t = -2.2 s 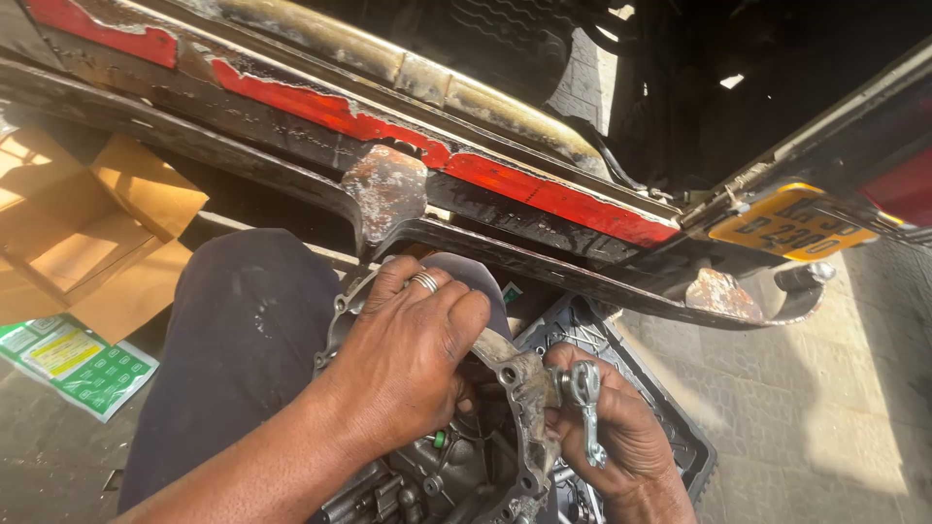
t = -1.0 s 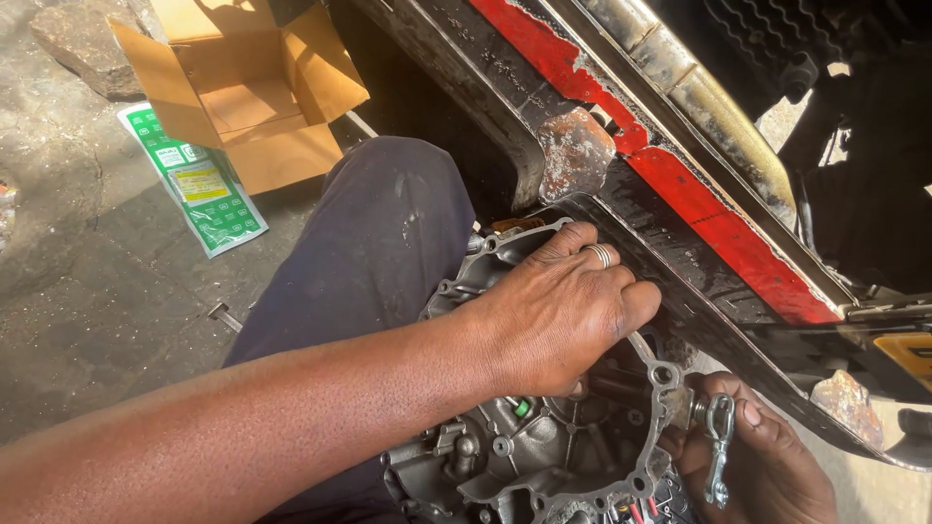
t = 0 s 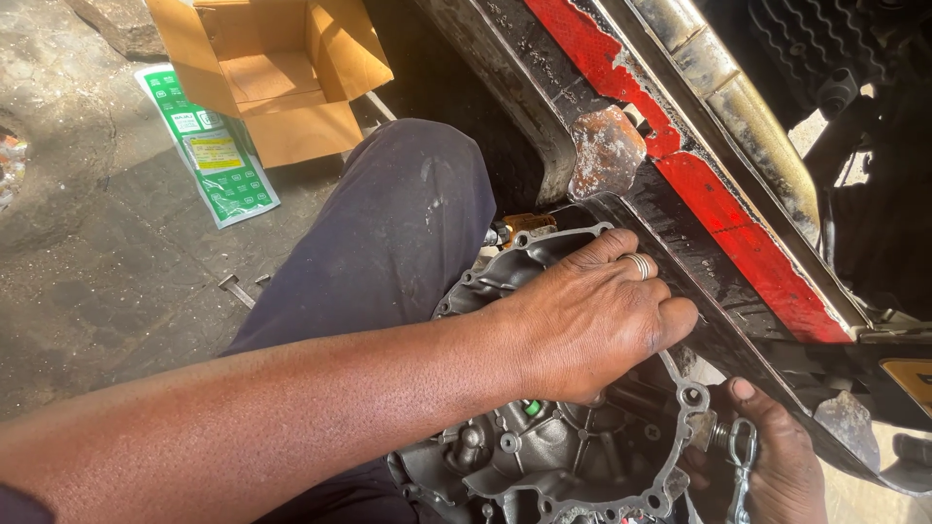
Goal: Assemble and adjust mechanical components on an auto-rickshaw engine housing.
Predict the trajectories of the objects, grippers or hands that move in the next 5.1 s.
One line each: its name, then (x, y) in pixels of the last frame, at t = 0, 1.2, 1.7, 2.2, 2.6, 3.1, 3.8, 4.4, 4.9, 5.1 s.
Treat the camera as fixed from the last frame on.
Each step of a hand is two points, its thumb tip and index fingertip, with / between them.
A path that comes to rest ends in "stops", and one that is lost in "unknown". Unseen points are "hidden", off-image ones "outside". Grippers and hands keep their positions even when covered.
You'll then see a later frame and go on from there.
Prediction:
gray metal engine housing cover: (550, 410) (552, 409) (551, 409) (554, 411) (554, 413) (555, 413) (562, 419) stops
silver clutch release lever: (741, 466) (744, 456) (745, 456) (749, 437) (752, 431) (738, 424) (740, 457) (745, 466) stops
left hand: (606, 340)/(649, 328) (600, 337)/(642, 321) (611, 328)/(637, 316) (618, 329)/(638, 319) (617, 329)/(637, 320) (609, 335)/(635, 316) (623, 338)/(644, 319) (613, 343)/(655, 323) (613, 347)/(665, 319) (612, 337)/(664, 319)
right hand: (744, 382)/(719, 384) (757, 426)/(747, 408) (752, 443)/(749, 405) (730, 435)/(733, 411) (742, 423)/(734, 412) (741, 406)/(720, 406) (790, 422)/(735, 416) (756, 455)/(750, 417) (754, 454)/(754, 423) (762, 459)/(757, 432)

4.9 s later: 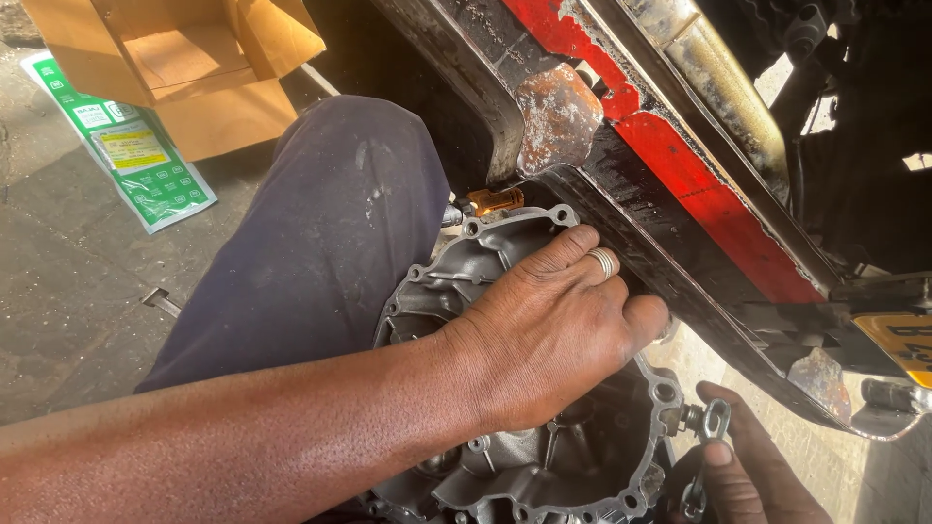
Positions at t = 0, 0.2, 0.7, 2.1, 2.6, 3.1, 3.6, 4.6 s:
gray metal engine housing cover: (532, 432) (528, 430) (526, 431) (528, 402) (571, 408) (565, 407) (559, 407) (555, 408)
silver clutch release lever: (706, 448) (707, 446) (693, 460) (603, 401) (623, 421) (614, 413) (640, 409) (655, 411)
left hand: (576, 341)/(629, 309) (574, 331)/(628, 310) (573, 342)/(617, 326) (546, 359)/(599, 303) (545, 366)/(628, 313) (539, 364)/(618, 316) (539, 366)/(605, 313) (537, 376)/(608, 308)
right hand: (718, 434)/(717, 398) (726, 436)/(720, 406) (719, 448)/(706, 402) (652, 436)/(660, 404) (615, 416)/(625, 395) (607, 415)/(622, 383) (632, 414)/(635, 375) (657, 417)/(632, 362)

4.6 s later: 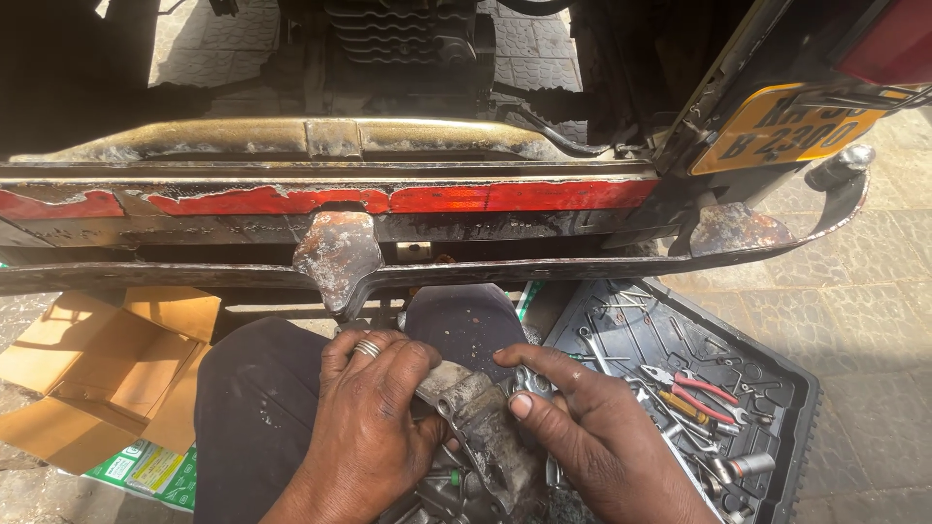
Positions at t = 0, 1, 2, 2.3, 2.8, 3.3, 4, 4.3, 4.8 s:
gray metal engine housing cover: (469, 454) (474, 453) (465, 455) (477, 460) (432, 476) (451, 461) (455, 459) (449, 465) (444, 472)
silver clutch release lever: (533, 393) (529, 389) (544, 434) (556, 408) (568, 360) (556, 393) (541, 393) (552, 383) (548, 374)
left hand: (450, 437)/(439, 355) (443, 429)/(438, 363) (415, 431)/(432, 372) (442, 433)/(439, 360) (425, 437)/(435, 346) (450, 439)/(427, 347) (449, 438)/(433, 346) (447, 439)/(422, 346) (437, 432)/(435, 345)
right hand: (522, 404)/(501, 367) (510, 403)/(505, 340) (554, 443)/(507, 400) (567, 454)/(531, 358) (592, 347)/(557, 307) (563, 409)/(534, 339) (548, 406)/(526, 340) (561, 405)/(534, 336) (594, 359)/(558, 311)

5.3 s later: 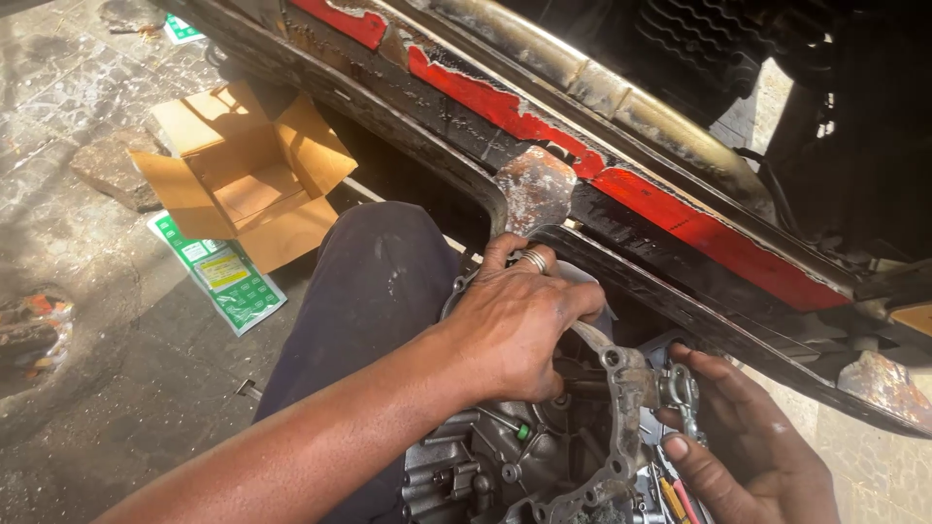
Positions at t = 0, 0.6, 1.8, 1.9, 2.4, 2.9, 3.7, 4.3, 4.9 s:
gray metal engine housing cover: (532, 437) (562, 414) (560, 432) (573, 428) (585, 452) (576, 445) (575, 444) (579, 457) (588, 453)
silver clutch release lever: (684, 405) (636, 420) (626, 441) (639, 450) (714, 489) (683, 467) (701, 469) (679, 482) (667, 448)
left hand: (539, 381)/(581, 329) (529, 381)/(592, 323) (543, 384)/(609, 338) (550, 392)/(621, 342) (554, 414)/(625, 362) (545, 420)/(620, 365) (544, 413)/(615, 359) (541, 401)/(605, 352) (558, 416)/(610, 346)
right hand: (678, 436)/(700, 362) (672, 491)/(712, 422) outside outside (725, 521)/(690, 420) (686, 502)/(699, 429) outside/(722, 401) (684, 492)/(684, 414) (670, 469)/(686, 426)

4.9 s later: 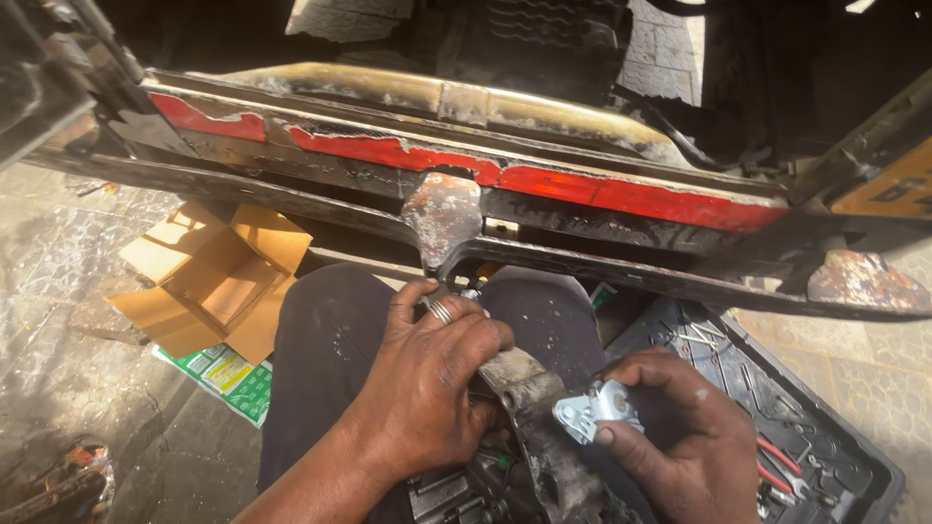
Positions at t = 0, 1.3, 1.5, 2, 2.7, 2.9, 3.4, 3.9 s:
gray metal engine housing cover: (517, 444) (531, 436) (534, 434) (511, 430) (538, 455) (523, 473) (507, 460) (500, 441)
silver clutch release lever: (594, 413) (622, 427) (617, 434) (624, 435) (644, 456) (655, 457) (609, 431) (559, 391)
left hand: (491, 416)/(503, 338) (497, 408)/(518, 342) (497, 402)/(527, 342) (501, 385)/(530, 345) (508, 400)/(547, 347) (501, 401)/(551, 357) (469, 379)/(505, 341) (503, 364)/(521, 327)
right hand: (598, 433)/(609, 385) (635, 430)/(635, 361) (651, 433)/(646, 368) (603, 511)/(640, 395) (655, 510)/(650, 447) (718, 433)/(699, 413) (618, 424)/(600, 413) (579, 416)/(562, 392)

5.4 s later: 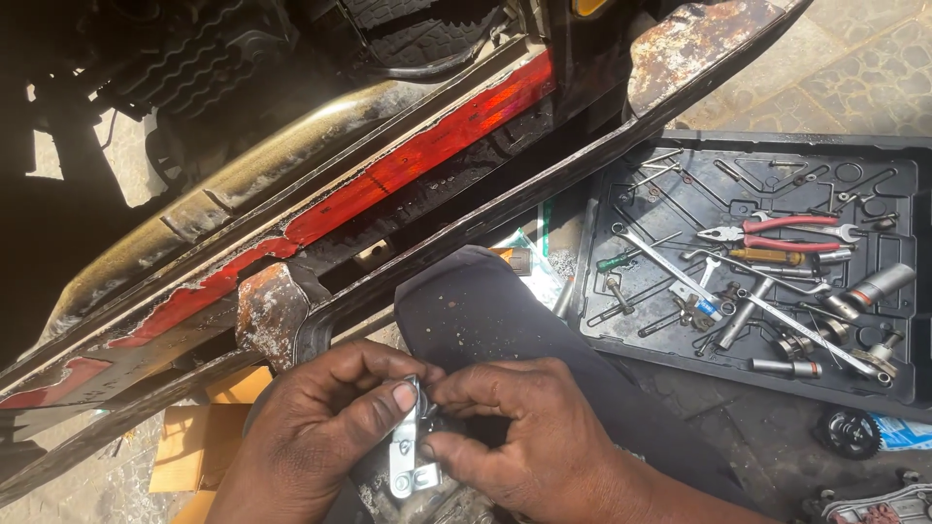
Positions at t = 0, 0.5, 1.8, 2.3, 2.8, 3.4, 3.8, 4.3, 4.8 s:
silver clutch release lever: (408, 440) (416, 448) (429, 442) (441, 417) (393, 455) (405, 452) (414, 444) (430, 446) hidden
left hand: (400, 396)/(412, 385) (393, 399)/(396, 400) (349, 516)/(375, 428) (341, 462)/(369, 413) (357, 451)/(369, 412) (368, 446)/(377, 413) (371, 445)/(377, 413) (359, 447)/(378, 417) (382, 407)/(399, 396)
right hand: (435, 447)/(434, 405) (431, 454)/(430, 406) (518, 433)/(499, 406) (526, 427)/(515, 397) (411, 500)/(377, 409) (430, 493)/(396, 414) (451, 483)/(422, 396) (455, 478)/(447, 367) (453, 356)/(457, 332)

